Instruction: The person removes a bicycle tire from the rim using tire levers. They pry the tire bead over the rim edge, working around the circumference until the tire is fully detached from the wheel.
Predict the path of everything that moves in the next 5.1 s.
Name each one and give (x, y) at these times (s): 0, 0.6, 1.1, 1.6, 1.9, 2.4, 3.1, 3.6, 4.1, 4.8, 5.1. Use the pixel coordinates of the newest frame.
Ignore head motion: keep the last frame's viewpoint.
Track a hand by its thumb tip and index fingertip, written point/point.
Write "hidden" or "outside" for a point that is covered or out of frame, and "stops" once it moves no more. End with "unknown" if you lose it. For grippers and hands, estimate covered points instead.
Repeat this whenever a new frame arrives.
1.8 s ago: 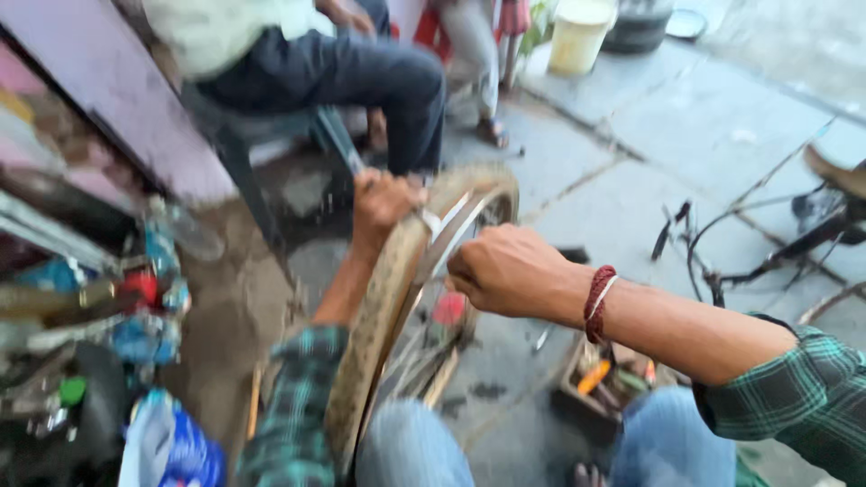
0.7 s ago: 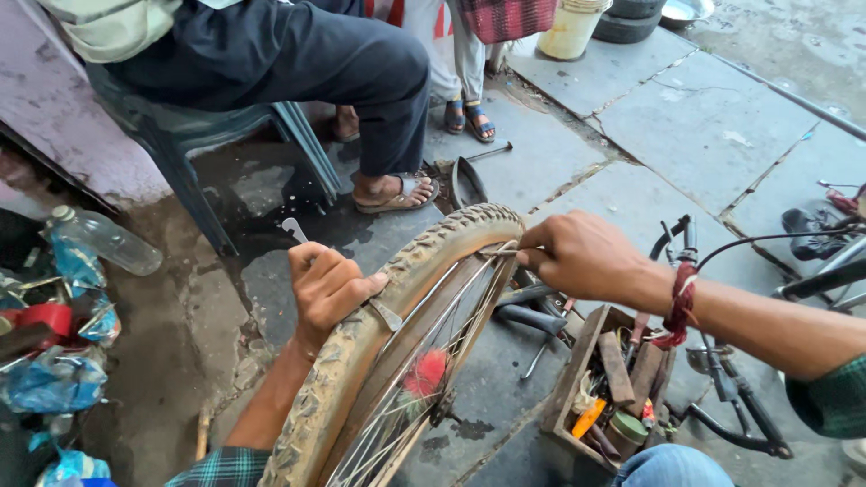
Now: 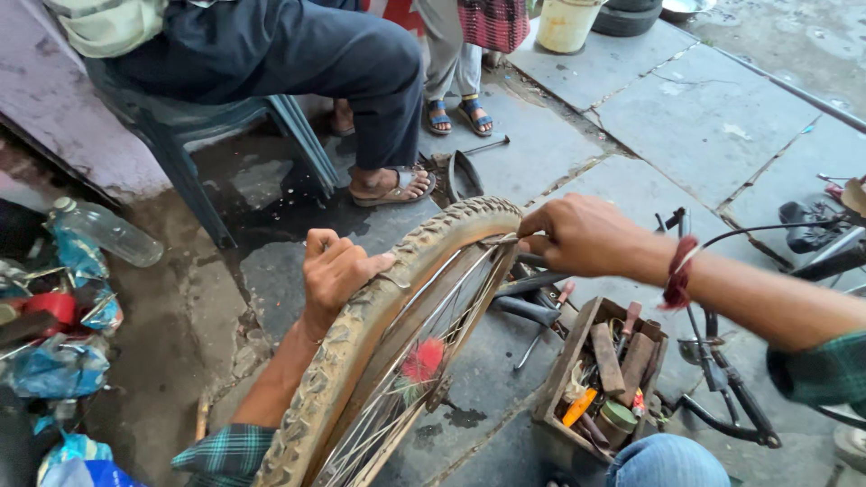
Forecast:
knobby bicycle tire: (376, 311) (385, 342) (403, 358) (435, 372) (435, 422) (385, 453) (409, 424) (348, 483) (347, 449) (362, 442) (379, 446)
spoked bicycle wheel rim: (422, 363) (419, 366) (428, 385) (417, 407) (416, 441) (407, 486) (417, 476) outside (371, 485) (385, 483) (422, 467)
metal tire lever: (359, 268) (393, 273) (415, 295) (434, 335) (457, 383) (338, 316) outside outside hidden hidden hidden
metal tire lever: (521, 239) hidden hidden (493, 348) (560, 395) outside hidden hidden hidden hidden (613, 336)
left hand: (398, 280)/(391, 262) (420, 291)/(419, 268) (430, 310)/(444, 298) (451, 351)/(462, 343) (460, 387)/(473, 382) (386, 331)/(364, 327) outside outside outside (505, 430)/(548, 485) (496, 375)/(489, 352)
right hand: (527, 248)/(519, 240) (517, 259)/(505, 241) (507, 290)/(504, 280) (511, 332)/(509, 332) (525, 407)/(523, 388) (526, 460)/(504, 431) outside/(513, 451) outside/(513, 464) (525, 450)/(515, 435) (538, 435)/(549, 424) (580, 337)/(558, 344)

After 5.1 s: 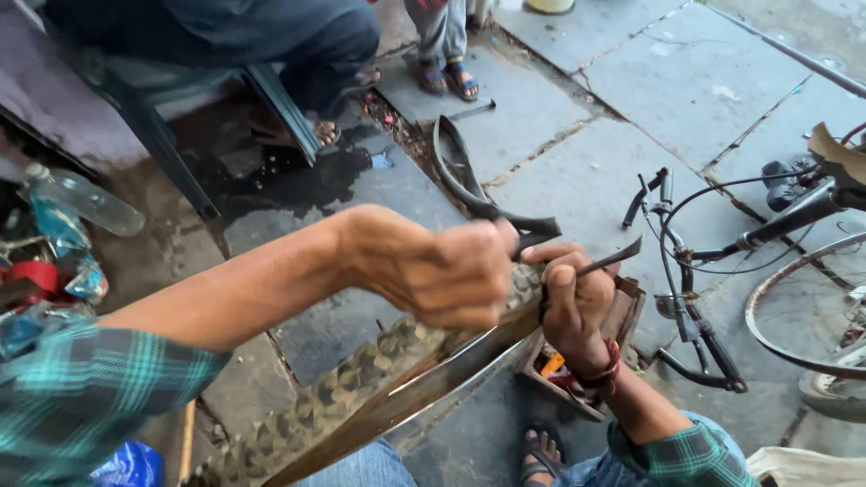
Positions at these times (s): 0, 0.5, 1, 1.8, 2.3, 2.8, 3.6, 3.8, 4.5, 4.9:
knobby bicycle tire: (379, 372) (368, 356) (382, 350) (374, 327) (359, 319) (359, 317) (354, 316) (353, 316) (351, 324) (371, 323)
spoked bicycle wheel rim: (419, 390) (408, 380) (419, 377) (424, 358) (406, 356) (398, 356) (394, 358) (397, 356) (392, 364) (408, 355)
metal tire lever: hidden (440, 300) (437, 287) (389, 293) (368, 286) (363, 286) (359, 284) (355, 289) (359, 287) (397, 255)
metal tire lever: (595, 265) (597, 265) (593, 267) (572, 255) (524, 282) (517, 280) (512, 277) (512, 269) (514, 270) (468, 367)
left hand: (487, 294)/(479, 273) (453, 284)/(462, 270) (443, 278)/(453, 271) (389, 271)/(374, 257) (367, 261)/(350, 256) (357, 261)/(339, 255) (355, 257)/(337, 256) (352, 262)/(334, 257) (353, 258)/(335, 260) (393, 233)/(377, 230)
right hand: (565, 266)/(545, 279) (554, 257)/(544, 270) (549, 259)/(544, 271) (551, 237)/(548, 220) (531, 295)/(516, 283) (524, 290)/(505, 272) (516, 284)/(497, 264) (521, 275)/(494, 263) (519, 275)/(514, 266) (494, 390)/(491, 374)

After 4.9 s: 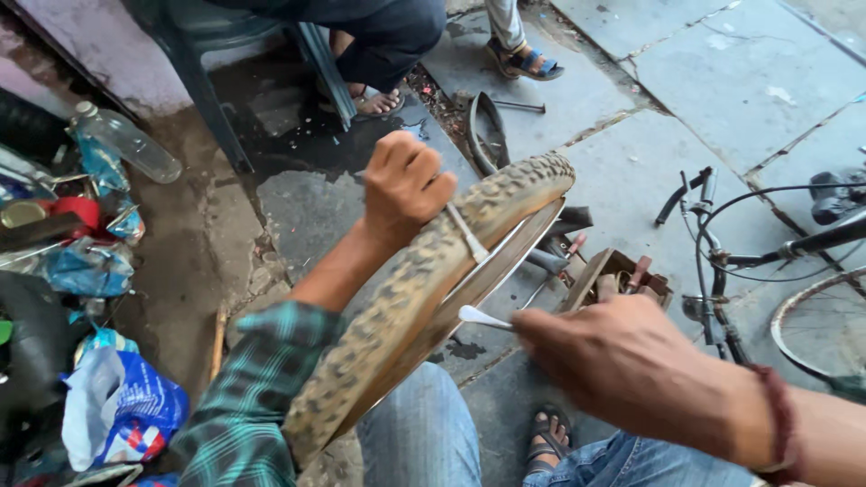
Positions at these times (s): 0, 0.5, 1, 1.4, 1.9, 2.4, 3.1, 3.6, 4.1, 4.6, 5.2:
knobby bicycle tire: (419, 277) (446, 274) (431, 271) (430, 278) (419, 277) (421, 271) (422, 266) (420, 275) (420, 269) (419, 279) (414, 275)
spoked bicycle wheel rim: (453, 311) (484, 291) (472, 288) (471, 289) (457, 298) (462, 286) (456, 290) (460, 295) (465, 293) (461, 292) (456, 292)
metal tire lever: (452, 214) (492, 175) (467, 181) (464, 188) (457, 183) (462, 175) (457, 169) (456, 179) (456, 172) (458, 171) (453, 166)
metal tire lever: (514, 327) (515, 319) (497, 324) (495, 328) (483, 342) (480, 335) (468, 358) (478, 347) (486, 357) (476, 371) (471, 370)
left hand: (450, 192)/(435, 187) (493, 156)/(477, 158) (462, 156)/(450, 161) (458, 162)/(445, 168) (446, 149)/(438, 157) (448, 147)/(439, 155) (441, 138)/(434, 150) (443, 147)/(435, 158) (441, 144)/(430, 155) (439, 139)/(434, 152) (436, 138)/(431, 146)
right hand: (539, 351)/(536, 336) (541, 353)/(533, 328) (521, 363)/(500, 321) (524, 368)/(499, 323) (516, 361)/(488, 329) (519, 384)/(487, 328) (506, 396)/(476, 343) (523, 388)/(487, 333) (511, 397)/(485, 348) (505, 408)/(471, 355) (503, 417)/(470, 370)

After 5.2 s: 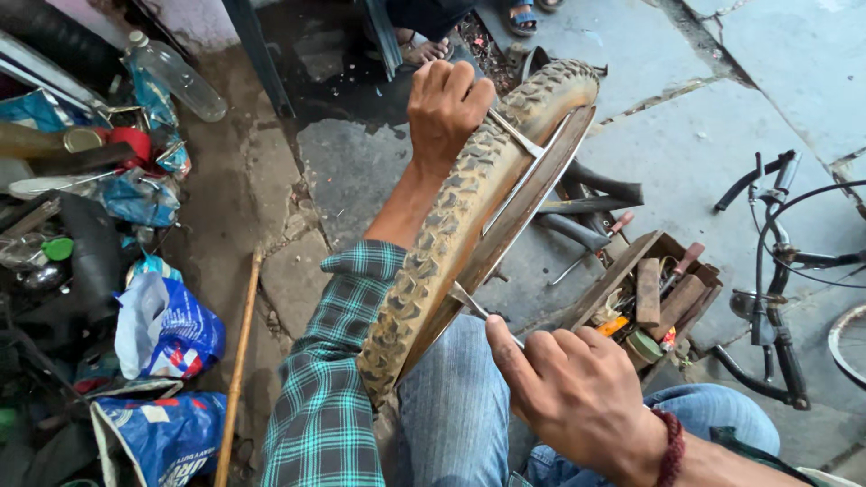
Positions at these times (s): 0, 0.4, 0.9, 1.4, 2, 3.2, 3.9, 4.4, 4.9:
knobby bicycle tire: (447, 230) (450, 227) (428, 222) (469, 223) (490, 178) (527, 192) (514, 163) (529, 159) (523, 157)
spoked bicycle wheel rim: (487, 250) (485, 250) (472, 269) (494, 286) (478, 264) (501, 279) (496, 256) (513, 253) (511, 260)
metal tire lever: (497, 119) (496, 121) (504, 147) (498, 181) (436, 114) (469, 148) (459, 125) (466, 111) (452, 110)
metal tire lever: (495, 325) (494, 326) (657, 205) (643, 236) (603, 220) (624, 239) (607, 223) (634, 223) (639, 221)
left hand: (482, 88)/(476, 96) (486, 87)/(479, 94) (490, 131)/(494, 124) (499, 220)/(515, 153) (486, 258)/(523, 133) (495, 275)/(548, 151) (498, 241)/(531, 124) (495, 240)/(547, 121) (494, 240)/(533, 120)
right hand: (522, 373)/(495, 324) (522, 357)/(494, 318) (659, 224)/(643, 209) (649, 243)/(637, 231) (611, 231)/(598, 214) (622, 241)/(613, 243) (610, 228)/(595, 230) (638, 226)/(627, 225) (637, 223)/(627, 215)

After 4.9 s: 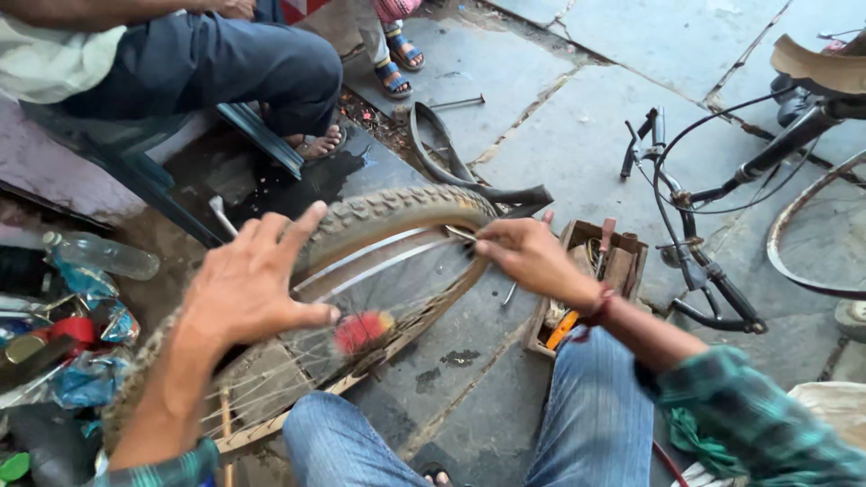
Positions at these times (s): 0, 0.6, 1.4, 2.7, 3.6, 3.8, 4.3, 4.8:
knobby bicycle tire: (325, 237) (305, 304) (432, 178) (346, 237) (303, 247) (296, 235) (261, 260) (261, 258)
spoked bicycle wheel rim: (352, 331) (342, 359) (412, 253) (369, 331) (327, 329) (315, 323) (294, 335) (277, 357)
metal tire lever: (230, 227) (298, 226) hidden hidden hidden hidden hidden hidden
metal tire lever: (480, 241) (594, 203) hidden (610, 299) (451, 270) (431, 195) hidden hidden
left hand: (328, 320)/(323, 202) (382, 345)/(404, 240) (387, 280)/(413, 226) (377, 295)/(376, 249) (420, 273)/(419, 257) (409, 273)/(407, 252) (384, 294)/(375, 293) (386, 326)/(377, 329)
right hand: (476, 244)/(471, 239) (577, 219)/(596, 216) (418, 217)/(432, 221) (600, 300)/(608, 298) (474, 288)/(465, 258) (460, 228)/(440, 215) (333, 222)/(377, 227) (319, 220)/(338, 212)

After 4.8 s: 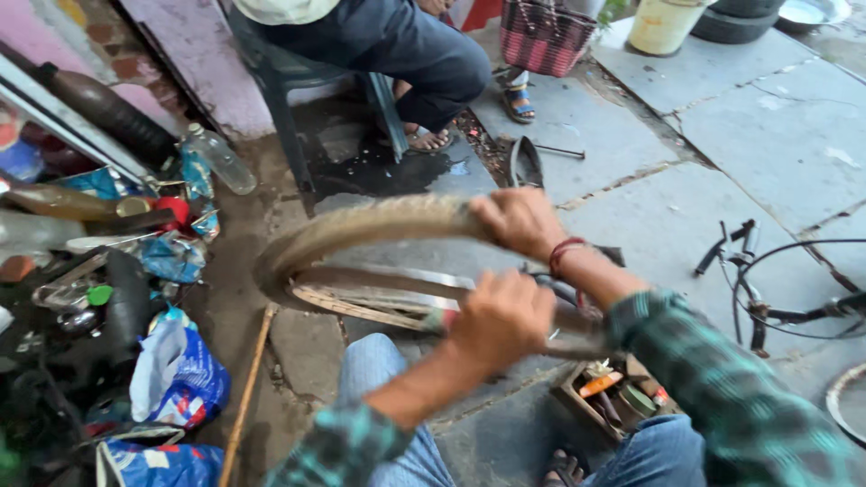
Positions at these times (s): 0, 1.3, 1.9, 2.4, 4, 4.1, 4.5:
knobby bicycle tire: (413, 219) (518, 257) (700, 350) outside outside stops
spoked bicycle wheel rim: (433, 304) (461, 311) (495, 309) (473, 299) (501, 326) (501, 322) (496, 309)
left hand: (543, 312)/(534, 312) (522, 316)/(465, 278) (499, 273)/(453, 251) (474, 238)/(440, 232) (527, 311)/(479, 278) (525, 313)/(480, 280) (507, 272)/(480, 255)
right hand: (481, 204)/(490, 205) (618, 157)/(644, 137) outside outside unknown

